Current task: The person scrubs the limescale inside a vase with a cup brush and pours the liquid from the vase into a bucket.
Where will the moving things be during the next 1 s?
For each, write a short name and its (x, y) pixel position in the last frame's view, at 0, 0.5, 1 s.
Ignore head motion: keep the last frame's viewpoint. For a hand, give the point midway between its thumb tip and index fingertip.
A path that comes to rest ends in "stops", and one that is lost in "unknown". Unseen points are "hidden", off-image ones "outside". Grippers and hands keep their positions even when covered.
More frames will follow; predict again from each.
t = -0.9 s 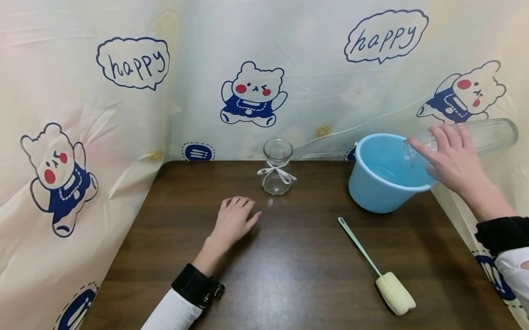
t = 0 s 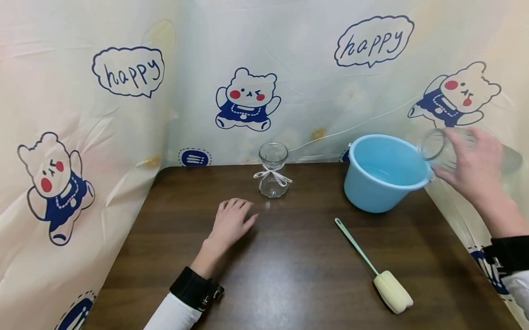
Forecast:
large clear glass vase: (469, 153) (457, 186) (394, 204)
right hand: (434, 151) (453, 175) (397, 193)

